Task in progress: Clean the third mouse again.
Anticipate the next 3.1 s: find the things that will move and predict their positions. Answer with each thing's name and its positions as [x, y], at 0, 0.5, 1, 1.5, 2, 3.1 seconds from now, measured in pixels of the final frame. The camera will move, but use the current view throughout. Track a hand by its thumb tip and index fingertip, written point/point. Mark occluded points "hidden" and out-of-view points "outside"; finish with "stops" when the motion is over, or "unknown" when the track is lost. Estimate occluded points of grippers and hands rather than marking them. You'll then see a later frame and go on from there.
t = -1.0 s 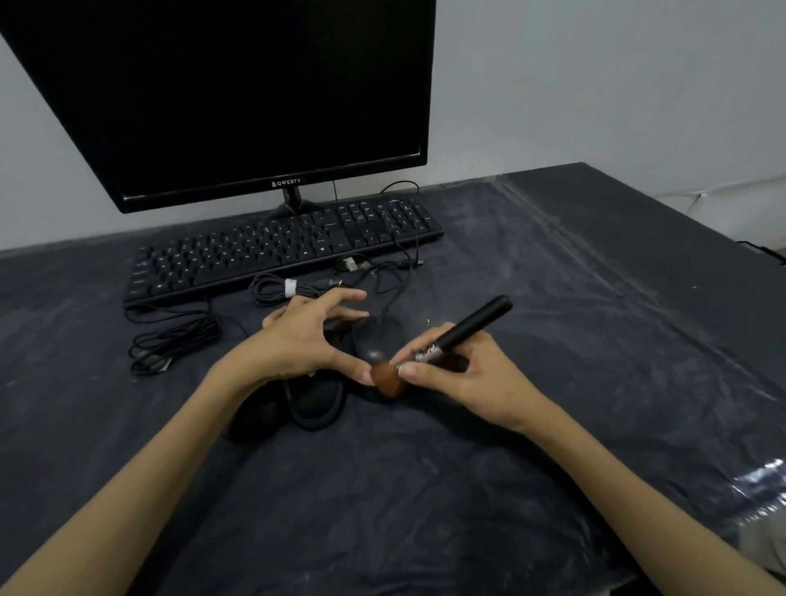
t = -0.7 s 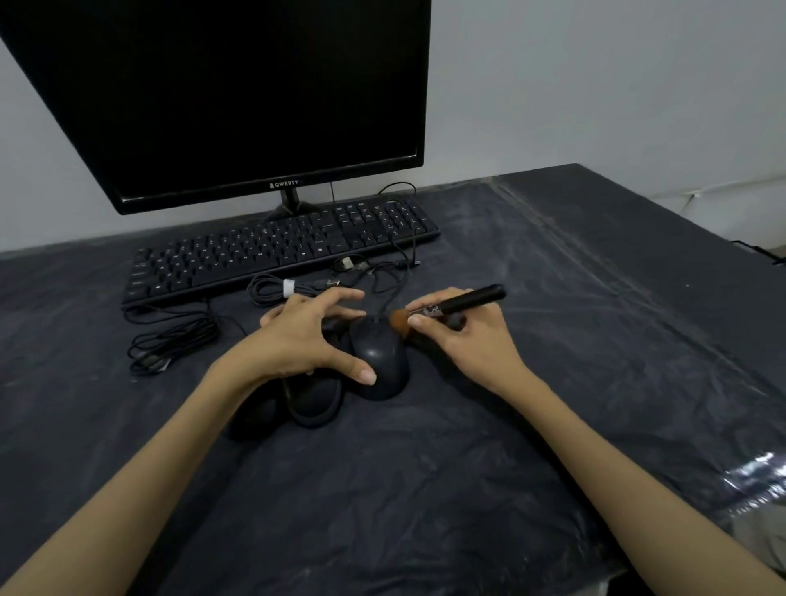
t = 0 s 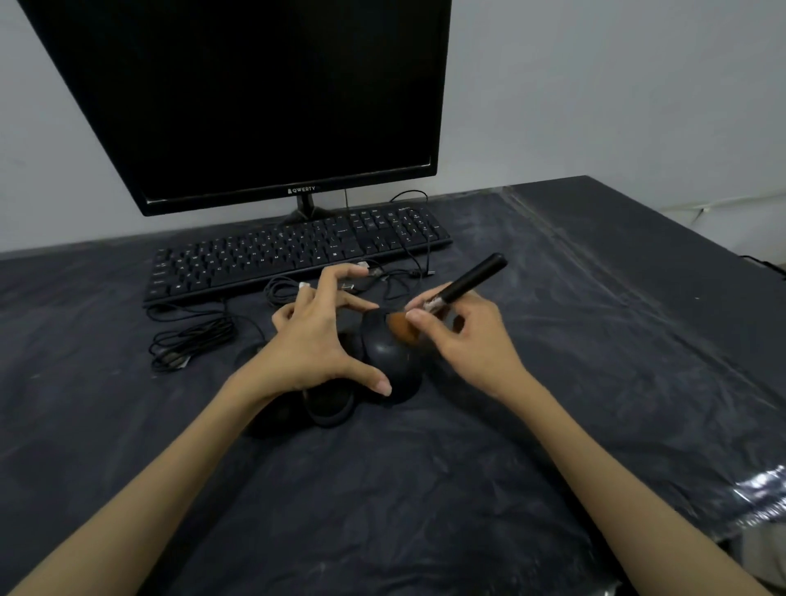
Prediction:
black-handled brush with brown bristles: [448, 294] [460, 264] [465, 280] [373, 307] [346, 290] [428, 249]
left hand: [394, 389]/[370, 271] [398, 390]/[363, 265] [388, 347]/[356, 256] [243, 347]/[229, 264] [248, 441]/[237, 308] [267, 400]/[258, 316]
right hand: [413, 312]/[410, 310] [426, 274]/[428, 281] [426, 283]/[425, 293] [339, 329]/[343, 334] [313, 308]/[322, 312] [396, 268]/[394, 271]

